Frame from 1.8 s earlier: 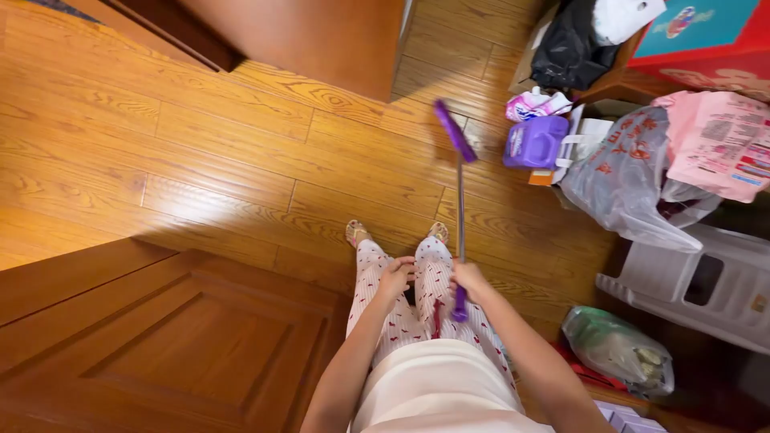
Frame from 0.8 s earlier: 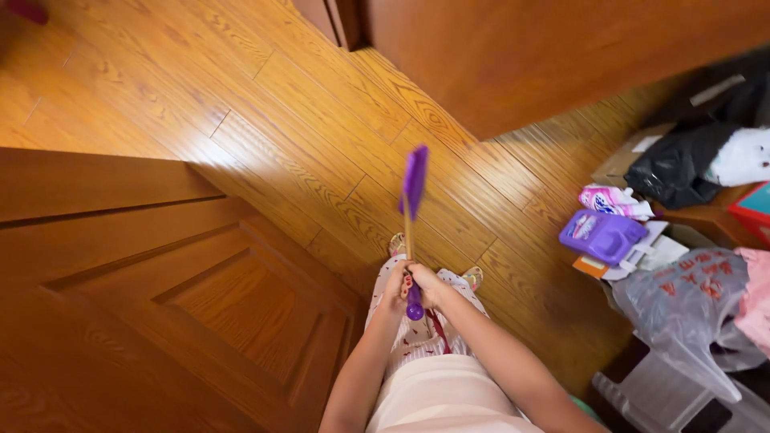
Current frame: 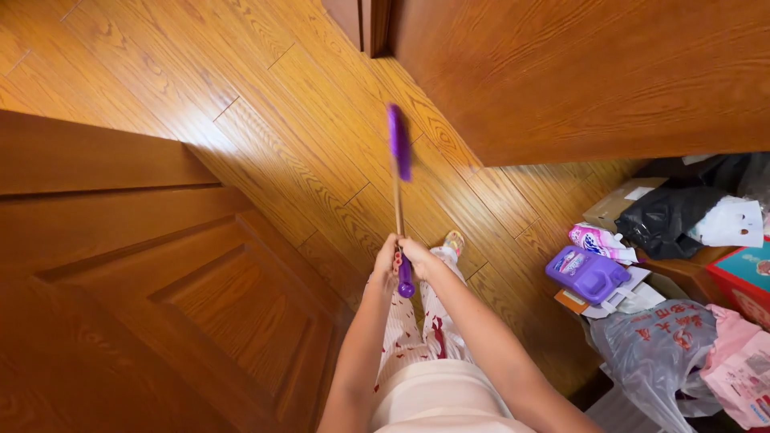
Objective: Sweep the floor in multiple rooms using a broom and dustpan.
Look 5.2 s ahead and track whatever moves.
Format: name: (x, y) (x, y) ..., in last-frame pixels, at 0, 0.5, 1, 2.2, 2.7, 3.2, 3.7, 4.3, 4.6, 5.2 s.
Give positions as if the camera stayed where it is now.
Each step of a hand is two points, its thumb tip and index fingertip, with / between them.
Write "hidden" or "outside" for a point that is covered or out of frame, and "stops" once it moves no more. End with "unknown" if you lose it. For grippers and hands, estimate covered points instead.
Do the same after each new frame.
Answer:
purple broom with metal handle: (398, 202) (375, 174) (312, 219) (443, 326) (427, 260) (403, 291) (280, 150) (293, 138) (236, 129) (176, 82)
left hand: (401, 234)/(401, 245) (386, 204)/(385, 217) (353, 255)/(358, 244) (486, 331)/(481, 332) (486, 315)/(480, 314) (431, 283)/(426, 285) (385, 219)/(379, 222) (330, 175)/(325, 177) (306, 176)/(301, 176) (217, 139)/(213, 138)
right hand: (398, 242)/(398, 252) (386, 212)/(385, 220) (371, 234)/(383, 245) (469, 298)/(485, 302) (444, 219)/(457, 228) (418, 252)/(429, 253) (321, 136)/(327, 138) (318, 91)/(322, 89) (293, 119)/(301, 122) (215, 64)/(223, 69)

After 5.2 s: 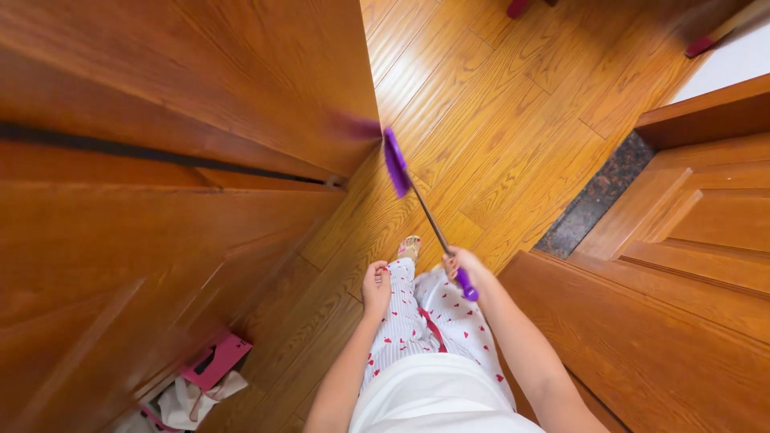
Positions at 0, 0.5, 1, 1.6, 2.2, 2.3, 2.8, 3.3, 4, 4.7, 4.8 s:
purple broom with metal handle: (428, 214) (451, 175) (528, 139) (456, 118) (506, 57) (467, 69) (488, 36) (680, 40) (678, 36) (618, 49) (604, 47)
left hand: (385, 271)/(386, 264) (400, 238)/(400, 233) (462, 204)/(461, 199) (428, 159)/(430, 155) (421, 139)/(423, 136) (416, 137)/(418, 134) (457, 111)/(458, 111) (642, 94)/(639, 99) (612, 72)/(609, 78) (588, 64)/(587, 70) (569, 65)/(568, 71)
right hand: (448, 248)/(445, 260) (477, 196)/(484, 204) (538, 197)/(534, 208) (461, 160)/(463, 169) (482, 105)/(475, 114) (451, 116)/(447, 128) (521, 118)/(520, 130) (666, 96)/(658, 108) (662, 83)/(652, 103) (624, 101)/(630, 116) (633, 96)/(635, 112)

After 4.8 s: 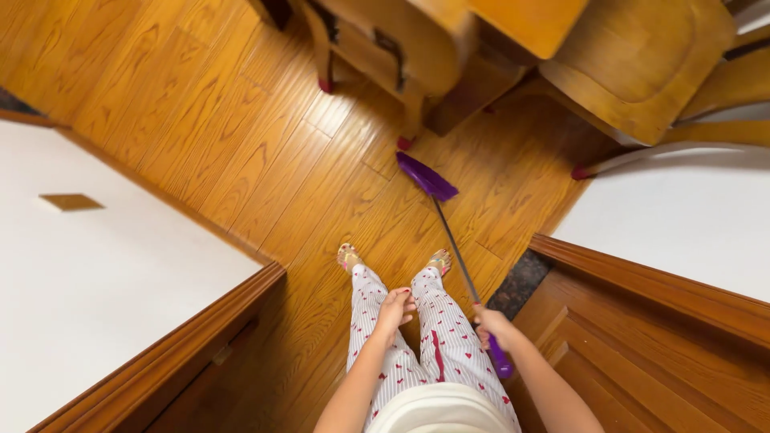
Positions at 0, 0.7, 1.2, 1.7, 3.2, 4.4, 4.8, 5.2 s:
purple broom with metal handle: (454, 244) (293, 222) (295, 218) (221, 205) (248, 143) (113, 166) (88, 127) (64, 48)
left hand: (405, 293)/(409, 291) (300, 292)/(307, 287) (295, 289)/(302, 282) (269, 262)/(278, 258) (287, 206)/(299, 202) (170, 211)/(190, 209) (128, 181)/(150, 182) (92, 134)/(117, 138)
right hand: (476, 303)/(477, 322) (323, 258)/(323, 269) (298, 241)/(297, 248) (280, 230)/(288, 242) (272, 104)/(275, 106) (157, 155)/(160, 159) (143, 135)/(147, 141) (97, 31)/(96, 33)

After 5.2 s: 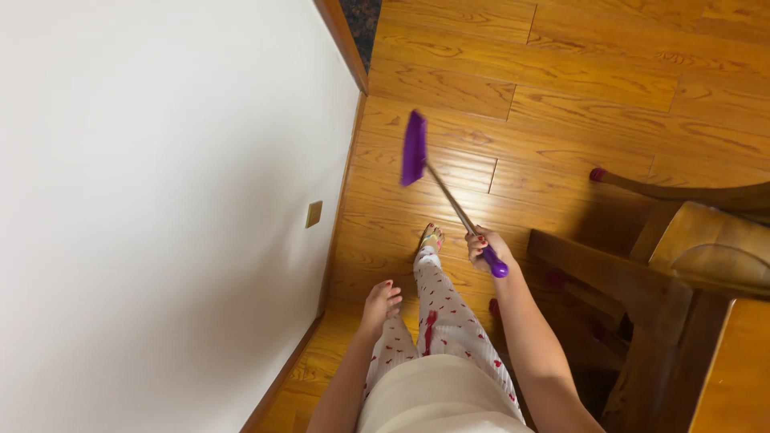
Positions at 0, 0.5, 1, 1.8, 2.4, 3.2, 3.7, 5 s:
purple broom with metal handle: (448, 196) (423, 196) (502, 134) (484, 272) (490, 219) (533, 195) (540, 186) (618, 88)
left hand: (388, 284)/(390, 281) (403, 276)/(404, 277) (406, 255)/(408, 256) (447, 261)/(440, 251) (445, 207)/(445, 207) (490, 194)/(479, 194) (495, 189)/(494, 184) (477, 138)/(470, 143)
right hand: (475, 225)/(473, 232) (460, 224)/(454, 231) (493, 193)/(482, 198) (449, 250)/(444, 250) (449, 198)/(440, 195) (505, 185)/(496, 184) (518, 180)/(513, 177) (574, 130)/(571, 138)

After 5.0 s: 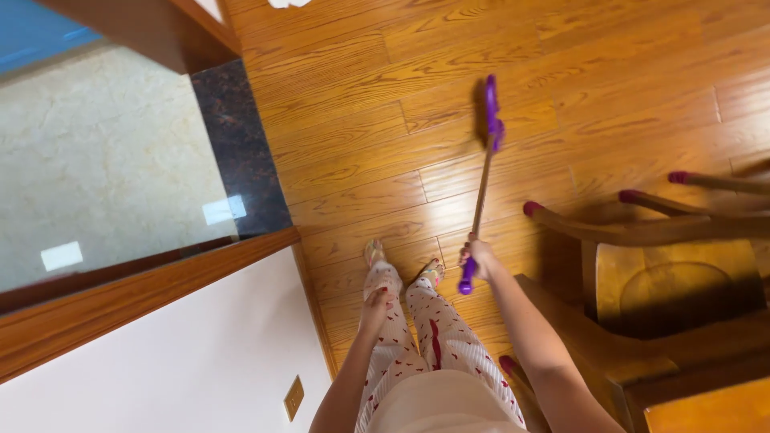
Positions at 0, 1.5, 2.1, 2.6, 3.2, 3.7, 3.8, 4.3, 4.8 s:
purple broom with metal handle: (484, 186) (239, 62) outside outside outside outside outside outside outside
left hand: (388, 293)/(387, 289) (264, 167)/(272, 169) (254, 68)/(262, 70) (274, 15)/(279, 19) outside outside outside outside outside
right hand: (469, 234)/(468, 246) (265, 84)/(268, 90) (319, 43)/(317, 45) (396, 22)/(400, 27) outside outside outside outside outside

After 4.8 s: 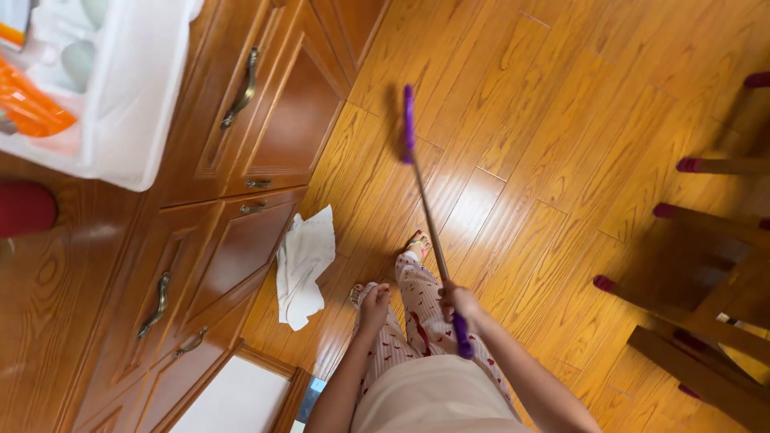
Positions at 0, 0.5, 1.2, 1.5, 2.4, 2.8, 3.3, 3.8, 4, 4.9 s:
purple broom with metal handle: (426, 210) (468, 194) (418, 105) (402, 76) (518, 59) (599, 38) (539, 153) outside outside (624, 11)
left hand: (387, 292)/(388, 285) (389, 259)/(390, 254) (367, 170)/(370, 173) (370, 167)/(373, 171) (443, 95)/(443, 96) (474, 86)/(472, 91) (491, 137)/(485, 124) outside outside (568, 20)/(556, 26)
right hand: (444, 283)/(444, 295) (473, 234)/(468, 241) (413, 160)/(407, 167) (414, 119)/(413, 124) (528, 102)/(530, 107) (559, 103)/(543, 107) (505, 129)/(508, 114) outside outside (571, 16)/(566, 6)

